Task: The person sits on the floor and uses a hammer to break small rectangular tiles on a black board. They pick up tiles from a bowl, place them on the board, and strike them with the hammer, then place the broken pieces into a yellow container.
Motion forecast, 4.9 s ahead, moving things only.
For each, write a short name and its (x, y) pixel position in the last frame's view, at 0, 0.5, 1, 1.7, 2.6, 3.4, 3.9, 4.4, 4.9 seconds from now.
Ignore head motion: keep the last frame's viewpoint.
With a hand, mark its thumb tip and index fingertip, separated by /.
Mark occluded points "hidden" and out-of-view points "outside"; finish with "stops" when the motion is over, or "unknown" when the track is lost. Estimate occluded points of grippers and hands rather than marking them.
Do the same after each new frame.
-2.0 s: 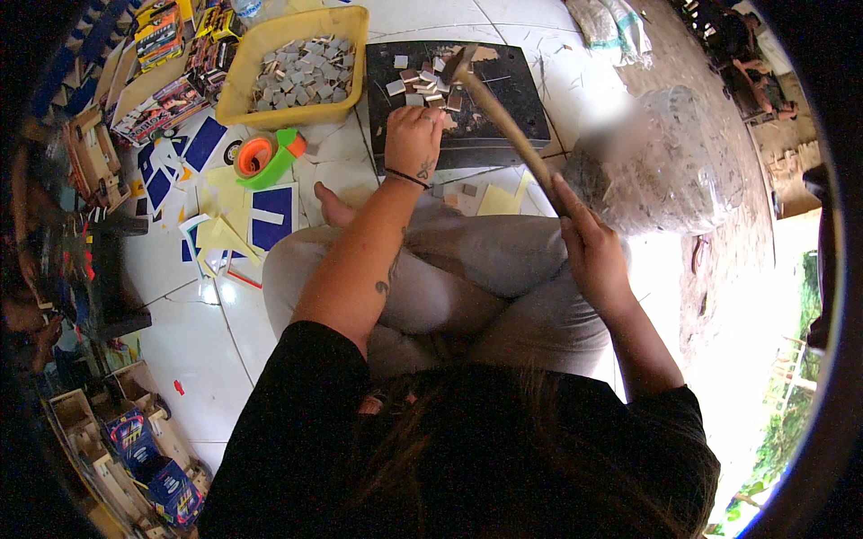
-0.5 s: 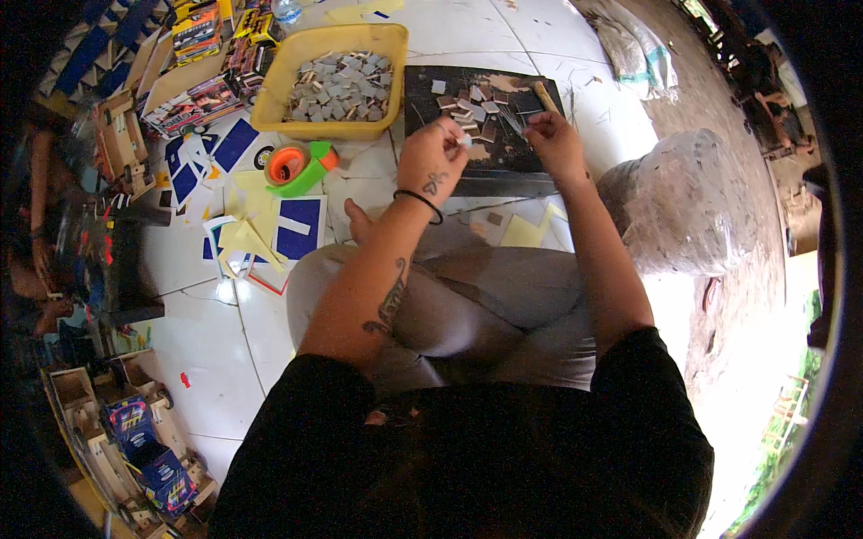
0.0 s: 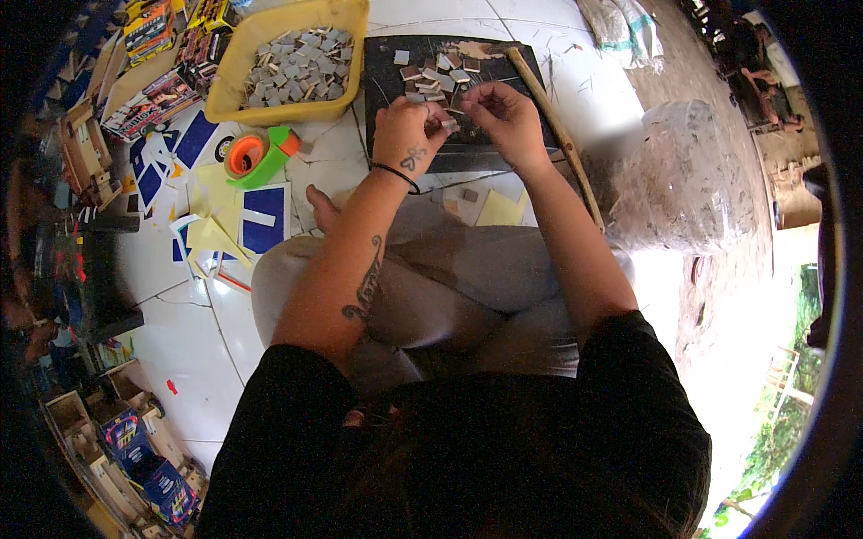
wooden-handled hammer: (550, 116) (550, 116) (550, 116) (552, 83) (519, 157) (517, 151) (538, 96) (544, 110) (544, 110)
small grey tile: hidden hidden hidden hidden hidden hidden hidden (393, 56) (437, 117)
left hand: (449, 129)/(442, 124) (448, 131)/(442, 123) (449, 129)/(443, 120) (457, 119)/(450, 119) (458, 117)/(448, 118) (456, 117)/(448, 116) (322, 42)/(304, 34) (394, 64)/(386, 57) (433, 126)/(436, 110)
right hand: (465, 105)/(468, 100) (457, 113)/(463, 107) (456, 115)/(461, 107) (577, 157)/(580, 128) (572, 248)/(575, 196) (566, 238)/(569, 189) (560, 142)/(566, 116) (499, 97)/(504, 99) (505, 107)/(509, 91)

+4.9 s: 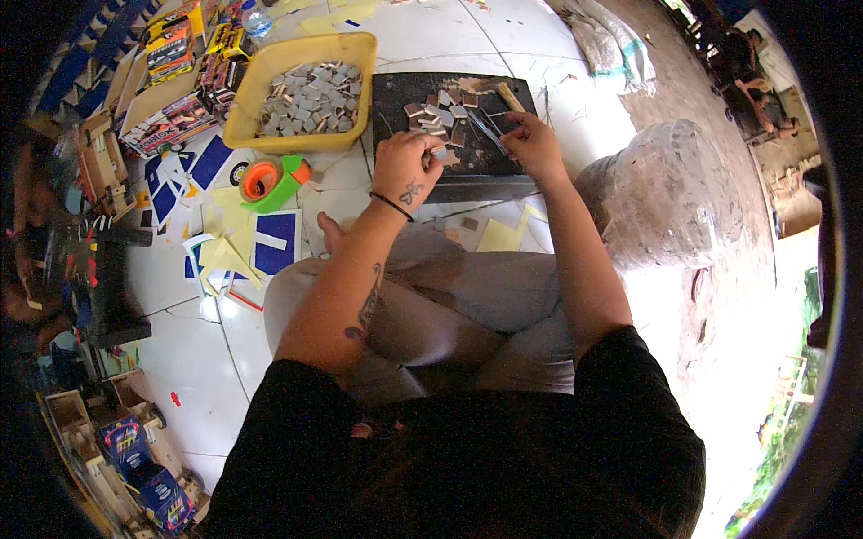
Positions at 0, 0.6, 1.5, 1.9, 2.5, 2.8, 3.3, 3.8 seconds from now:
wooden-handled hammer: (515, 104) (515, 104) (515, 104) (515, 104) (515, 104) (515, 104) (515, 104) (535, 150)
thin metal pin: hidden (497, 140) (451, 139) (451, 138) (452, 139) (451, 139) (453, 145) hidden
left hand: (435, 159)/(437, 144) (446, 161)/(446, 152) (450, 161)/(440, 153) (447, 161)/(442, 154) (445, 161)/(442, 152) (446, 162)/(442, 152) (455, 151)/(449, 149) (452, 150)/(446, 151)
right hand: (502, 139)/(506, 124) (508, 140)/(505, 134) (458, 144)/(461, 139) (460, 143)/(463, 139) (458, 145)/(461, 140) (456, 144)/(460, 139) (497, 141)/(504, 112) (576, 227)/(573, 193)

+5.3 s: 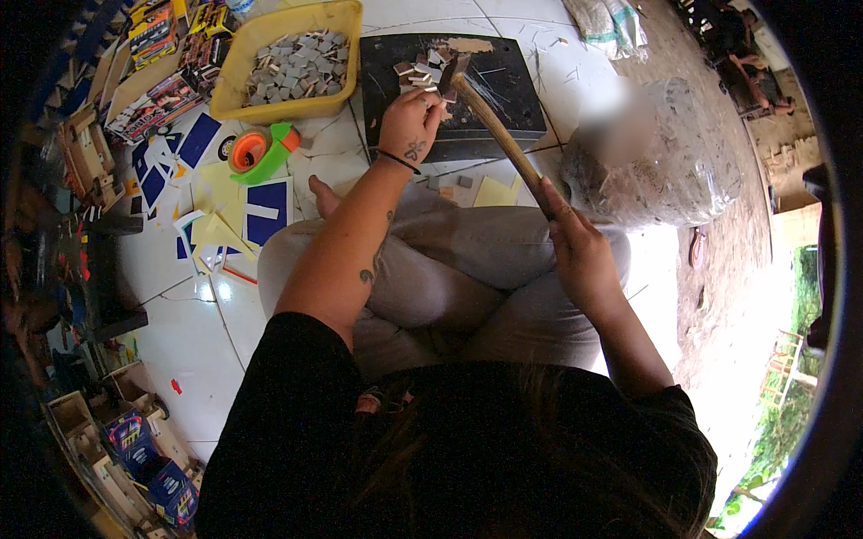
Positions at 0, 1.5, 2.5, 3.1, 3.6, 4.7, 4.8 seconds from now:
wooden-handled hammer: (502, 135) (516, 70) (516, 70) (516, 70) (516, 70) (538, 79) (535, 74)
small grey tile: hidden (399, 68) (438, 112) (439, 112) (439, 111) (445, 119) (445, 118)
thin metal pin: hidden hidden (465, 88) (443, 95) (443, 95) hidden hidden
left hand: (442, 105)/(437, 101) (401, 73)/(393, 63) (435, 120)/(433, 112) (438, 119)/(433, 111) (438, 117)/(433, 109) (445, 110)/(437, 113) (445, 110)/(436, 113)
right hand: (556, 232)/(549, 185) (494, 104)/(500, 88) (466, 98)/(469, 95) (450, 101)/(454, 97) (448, 100)/(453, 97) (565, 146)/(567, 116) (569, 152)/(570, 124)

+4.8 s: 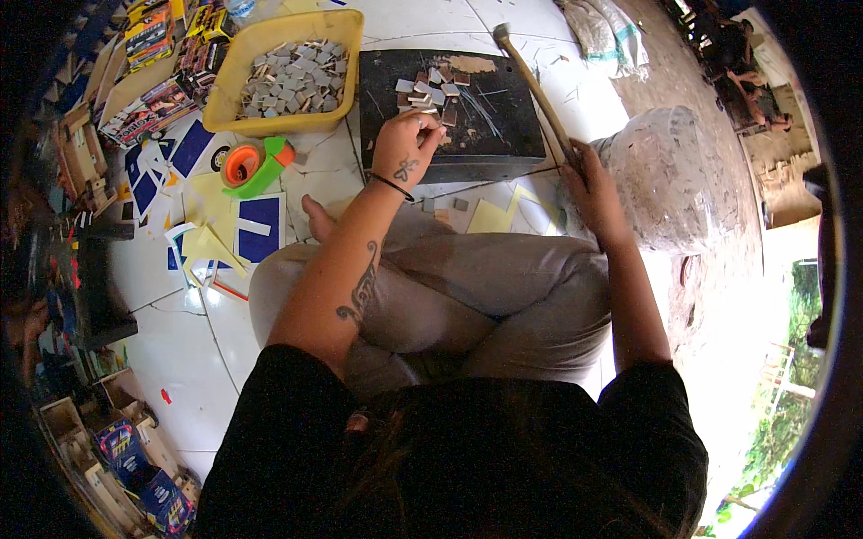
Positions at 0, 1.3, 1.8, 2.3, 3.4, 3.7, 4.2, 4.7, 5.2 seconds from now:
wooden-handled hammer: (539, 96) (504, 162) (505, 161) (544, 108) (534, 114) stops
small grey tile: (444, 136) (444, 132) (445, 132) (409, 110) hidden hidden hidden hidden hidden
thin metal pin: hidden hidden hidden hidden hidden (467, 98) (444, 112) stops
left hand: (444, 128)/(435, 130) (445, 127)/(435, 130) (443, 126)/(435, 128) (400, 103)/(398, 103) (433, 132)/(429, 124) (439, 136)/(436, 126) stops
right hand: (568, 174)/(570, 145) (559, 254)/(558, 202) (556, 251)/(556, 200) (566, 157)/(566, 131) (497, 105)/(493, 99) (469, 112)/(465, 109) (452, 116)/(455, 114) stops

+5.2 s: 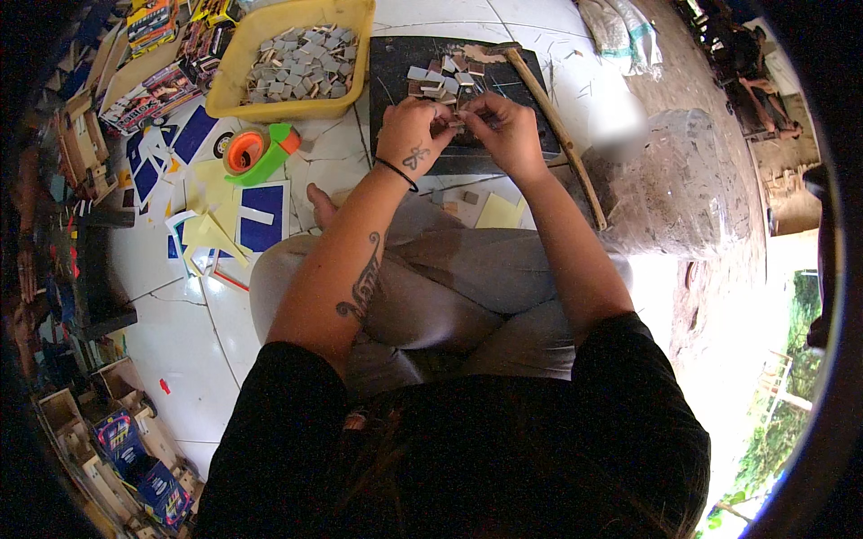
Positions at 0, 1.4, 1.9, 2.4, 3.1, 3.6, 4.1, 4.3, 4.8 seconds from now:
wooden-handled hammer: (550, 115) (531, 147) (522, 167) (540, 101) (534, 85) (534, 85) (534, 85) (538, 106) (539, 144)
small grey tile: (456, 123) (457, 126) (457, 124) (459, 125) (480, 126) (489, 135) (466, 129) (449, 111) (455, 119)
thin metal pin: (457, 108) hidden (460, 114) (470, 115) (484, 116) (494, 119) hidden hidden hidden
left hand: (454, 131)/(448, 122) (456, 120)/(450, 121) (455, 123)/(450, 122) (461, 119)/(454, 121) (477, 126)/(474, 122) (486, 133)/(486, 143) (469, 135)/(468, 128) (454, 117)/(452, 107) (455, 112)/(447, 110)
right hand: (466, 116)/(469, 112) (568, 266)/(577, 214) (563, 273)/(571, 223) (559, 156)/(563, 128) (491, 106)/(488, 112) (506, 105)/(502, 124) (499, 114)/(507, 110) (546, 151)/(559, 121) (580, 233)/(584, 199)

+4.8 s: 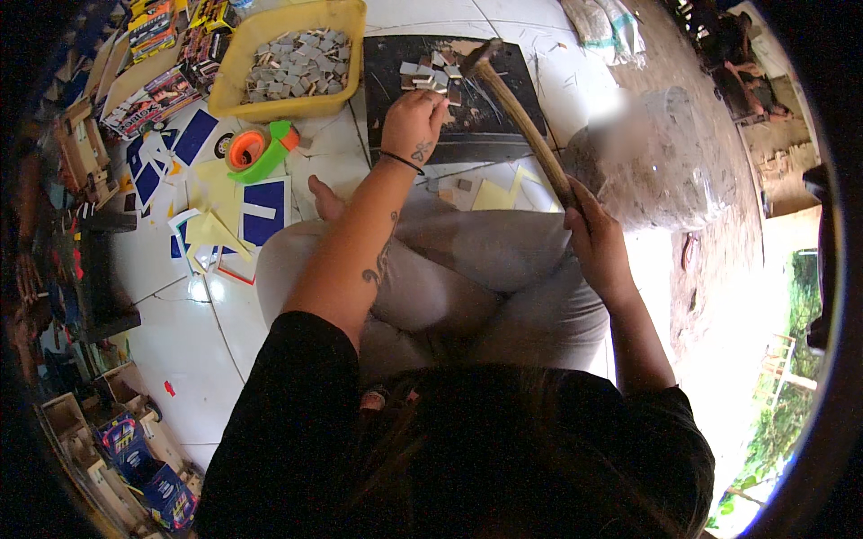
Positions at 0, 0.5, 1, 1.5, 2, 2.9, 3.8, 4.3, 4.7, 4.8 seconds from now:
wooden-handled hammer: (525, 124) (513, 144) (511, 144) (545, 104) (537, 105) stops
left hand: (445, 102)/(438, 101) (444, 103)/(438, 100) (445, 105)/(437, 100) (443, 109)/(436, 101) (388, 71)/(370, 59) (434, 112)/(431, 101) (440, 122)/(433, 116) (440, 122)/(435, 114) (440, 121)/(431, 110) (442, 115)/(435, 107)
right hand: (570, 207)/(571, 176) (562, 228)/(564, 188) (557, 224)/(560, 183) (572, 166)/(576, 141) (509, 119)/(518, 102) (499, 95)/(501, 93) (451, 104)/(451, 94) (450, 103)/(450, 93) stops

